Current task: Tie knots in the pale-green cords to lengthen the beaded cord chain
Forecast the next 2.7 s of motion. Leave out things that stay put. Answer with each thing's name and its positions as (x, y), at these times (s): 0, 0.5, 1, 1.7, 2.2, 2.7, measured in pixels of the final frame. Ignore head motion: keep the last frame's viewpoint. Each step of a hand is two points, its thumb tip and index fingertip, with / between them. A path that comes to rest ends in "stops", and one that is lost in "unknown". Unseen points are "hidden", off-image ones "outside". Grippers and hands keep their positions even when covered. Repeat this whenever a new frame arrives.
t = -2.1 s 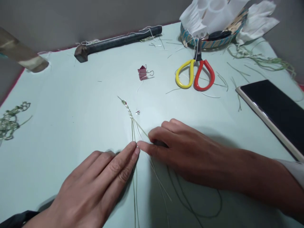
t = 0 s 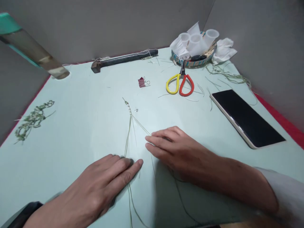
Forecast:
beaded chain with pale-green cords: (131, 115) (127, 118) (125, 117) (132, 116) stops
left hand: (111, 173)/(142, 165) (91, 214)/(132, 207) (91, 202)/(124, 190) (123, 123)/(122, 128) (126, 120)/(125, 123) (124, 119)/(126, 124)
right hand: (160, 150)/(148, 149) (173, 207)/(152, 193) (198, 207)/(169, 201) (182, 160)/(180, 169) (150, 129)/(148, 132) (146, 125)/(146, 131)

